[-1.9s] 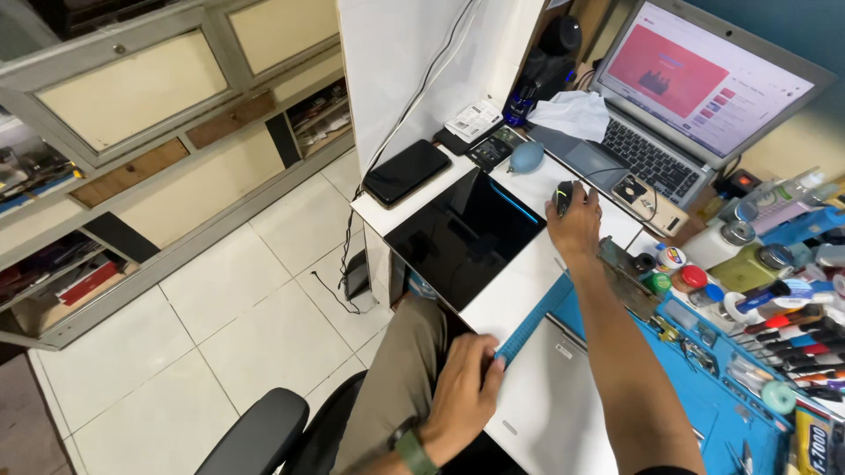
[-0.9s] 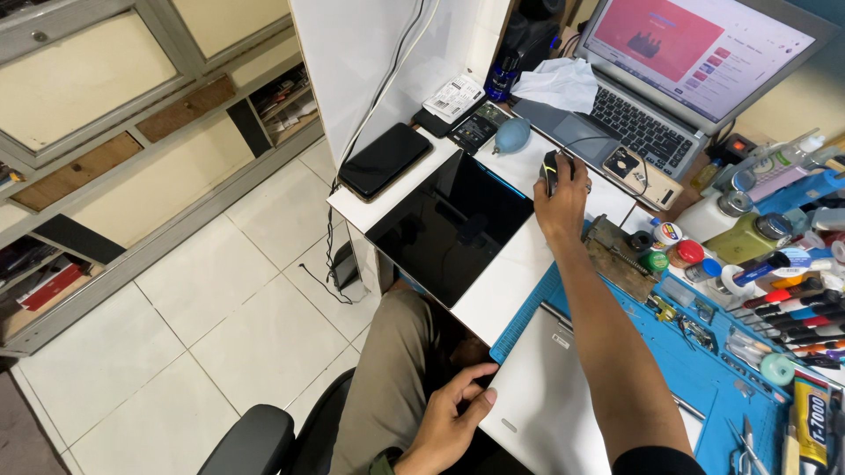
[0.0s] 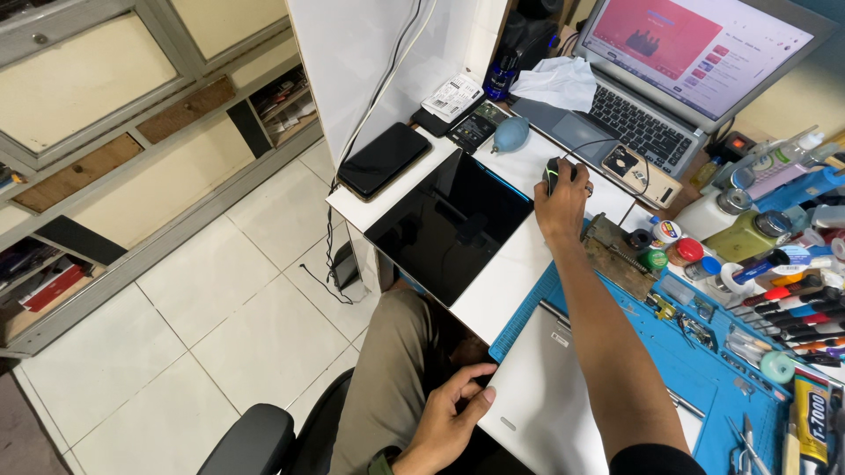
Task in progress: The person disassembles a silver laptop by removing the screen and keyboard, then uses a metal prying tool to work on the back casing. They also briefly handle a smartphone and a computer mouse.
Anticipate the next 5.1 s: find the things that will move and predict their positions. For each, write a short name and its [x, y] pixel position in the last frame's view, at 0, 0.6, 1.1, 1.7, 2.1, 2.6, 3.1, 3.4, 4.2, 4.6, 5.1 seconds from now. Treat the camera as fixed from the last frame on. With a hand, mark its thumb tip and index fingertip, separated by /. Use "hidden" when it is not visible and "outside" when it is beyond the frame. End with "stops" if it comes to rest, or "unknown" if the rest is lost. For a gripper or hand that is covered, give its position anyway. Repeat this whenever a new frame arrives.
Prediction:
closed silver laptop base: [570, 406] [571, 406] [572, 402] [569, 402] [554, 376] [442, 384] [425, 394] [424, 389] [430, 375] stops
black wired LED mouse: [557, 178] [558, 179] [558, 178] [559, 180] [552, 185] [544, 207] [564, 188] [561, 181] stops
left hand: [494, 400]/[498, 376] [495, 399]/[500, 376] [496, 398]/[501, 374] [495, 398]/[500, 376] [509, 417]/[515, 397] [353, 439]/[369, 402] [313, 428]/[334, 405] [317, 419]/[329, 396] [329, 405]/[339, 379] [334, 406]/[346, 384] [333, 407]/[345, 384]
right hand: [543, 182]/[561, 157] [545, 182]/[562, 158] [545, 182]/[561, 159] [545, 182]/[563, 160] [544, 165]/[571, 142] [597, 277]/[590, 240] [565, 197]/[578, 178] [543, 186]/[563, 164] stops

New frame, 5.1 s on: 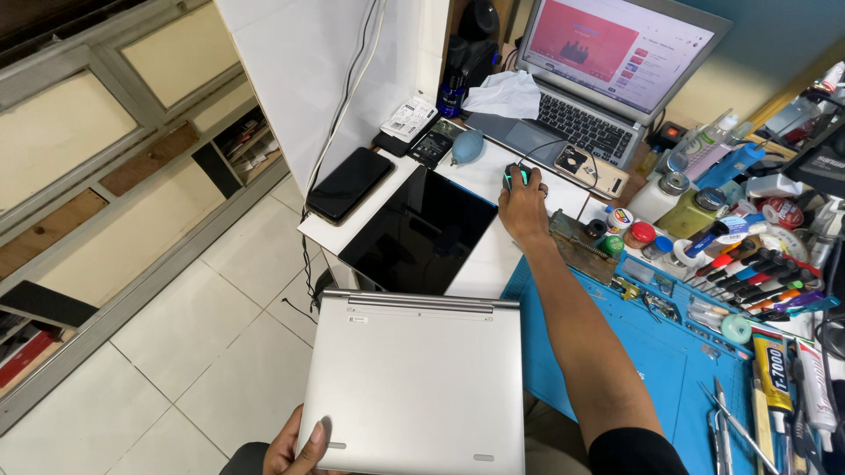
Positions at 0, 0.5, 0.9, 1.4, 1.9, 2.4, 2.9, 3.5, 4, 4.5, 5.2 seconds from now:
closed silver laptop base: [416, 385] [415, 385] [414, 387] [419, 384] [500, 381] [585, 407] [565, 401] stops
left hand: [323, 432]/[333, 409] [322, 433]/[331, 408] [320, 436]/[327, 410] [327, 431]/[339, 411] [412, 407]/[426, 383] [512, 409]/[520, 399] [499, 399]/[494, 399] stops
right hand: [503, 192]/[512, 168] [503, 193]/[513, 168] [503, 193]/[512, 167] [499, 188]/[520, 156] [684, 297]/[678, 271] [724, 358]/[724, 327] [544, 200]/[551, 179] [509, 192]/[519, 165] stops

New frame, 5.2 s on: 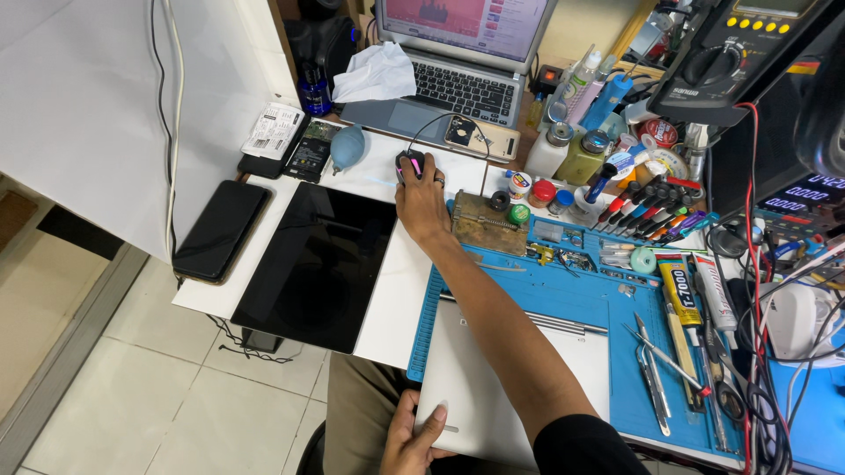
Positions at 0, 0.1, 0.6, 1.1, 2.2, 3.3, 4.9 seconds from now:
closed silver laptop base: [515, 384] [515, 384] [515, 384] [512, 389] [522, 375] [526, 370] [526, 370]
thin pale strip: [488, 267] [488, 267] [488, 267] [488, 267] [488, 267] [535, 271] [511, 258]
left hand: [444, 412]/[443, 409] [444, 412]/[443, 410] [444, 412]/[443, 409] [444, 418]/[440, 420] [453, 407]/[413, 393] [522, 273]/[517, 275] unknown
right hand: [400, 186]/[400, 155] [400, 186]/[400, 155] [401, 187]/[401, 156] [438, 154]/[439, 131] [644, 372]/[640, 362] [655, 378]/[646, 370] [560, 293]/[559, 285]

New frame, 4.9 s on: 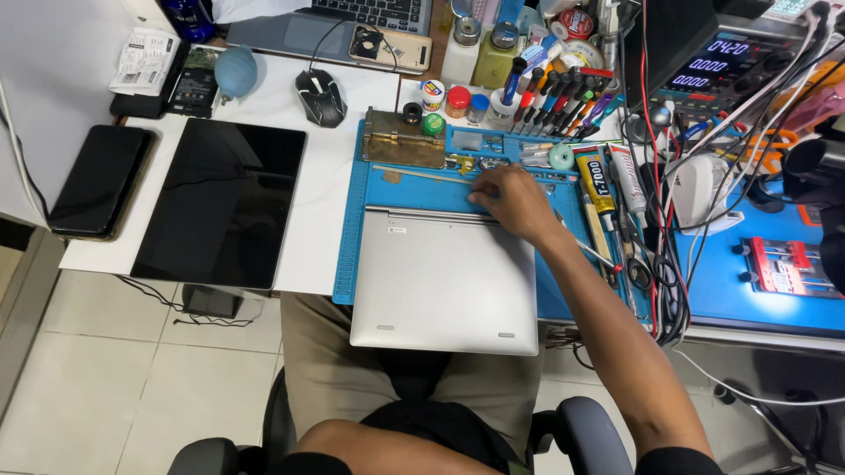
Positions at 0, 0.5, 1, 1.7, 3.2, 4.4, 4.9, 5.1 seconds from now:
black smartphone: [100, 179] [100, 179] [100, 179] [100, 179] [100, 179] [88, 176] [146, 135] [172, 141]
right hand: [476, 206]/[475, 198] [460, 191]/[462, 188] [451, 200]/[463, 203] [460, 196]/[458, 195] [218, 350]/[235, 339] [582, 249]/[578, 243] [581, 253]/[578, 246] [577, 255]/[574, 247]

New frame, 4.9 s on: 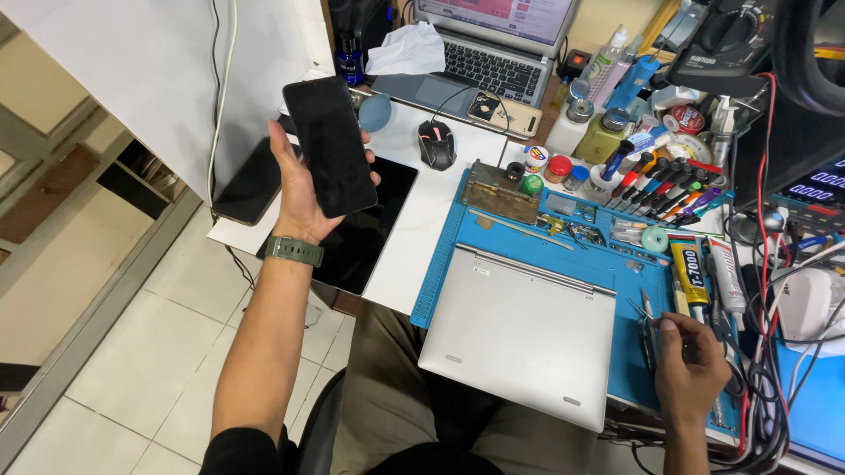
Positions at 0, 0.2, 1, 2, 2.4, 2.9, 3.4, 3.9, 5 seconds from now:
black smartphone: [330, 145] [346, 153] [355, 156] [372, 171] [364, 174] [282, 156] [257, 162] [263, 164] [261, 170]
left hand: [269, 132]/[357, 132] [290, 131]/[375, 139] [317, 130]/[385, 143] [379, 214]/[394, 167] [309, 139]/[391, 160] [259, 125]/[297, 147] [274, 167]/[238, 137] [270, 166]/[251, 150] [281, 194]/[249, 169]
right hand: [670, 330]/[668, 323] [666, 331]/[664, 323] [665, 331]/[663, 323] [664, 331]/[661, 323] [663, 331]/[659, 323] [664, 330]/[661, 320] [663, 331]/[660, 321] [659, 330]/[658, 321] [654, 334]/[651, 324]

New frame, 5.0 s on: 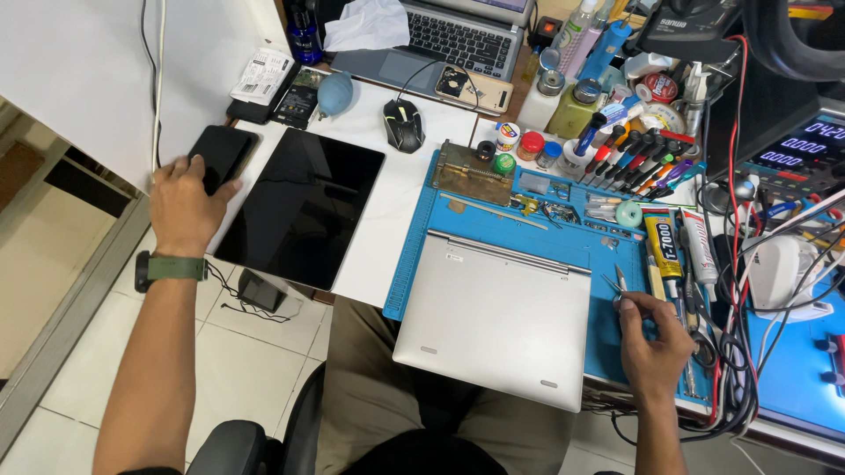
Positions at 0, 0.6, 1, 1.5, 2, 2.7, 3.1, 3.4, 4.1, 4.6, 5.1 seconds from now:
silver precision screwdriver with red cap: [622, 296] [622, 296] [640, 305] [665, 332] [548, 322] [665, 336] [643, 321] [656, 309] stops
pale yellow utility knife: [656, 282] [656, 282] [656, 282] [656, 282] [656, 282] [656, 282] [656, 282] [656, 282] [656, 282] [722, 292] [673, 402]
curved metal tweezers: [624, 327] [624, 327] [624, 327] [624, 327] [624, 327] [624, 327] [626, 327] [627, 328] [631, 329] [636, 341] [636, 341]
left hand: [239, 186]/[201, 160] [318, 246]/[318, 233] [458, 361]/[430, 288] [440, 382]/[438, 308] [460, 376]/[450, 315] [457, 367]/[455, 344] [465, 375]/[457, 338] [514, 388]/[508, 355] [566, 396]/[560, 369] [567, 391]/[562, 372] [574, 390]/[566, 374]
right hand: [629, 311]/[627, 301] [635, 310]/[632, 303] [640, 316]/[651, 311] [653, 312]/[659, 307] [540, 330]/[546, 317] [661, 337]/[659, 325] [624, 323]/[634, 319] [646, 350]/[642, 348] [632, 314]/[644, 317] [714, 313]/[715, 289] [619, 401]/[605, 384]

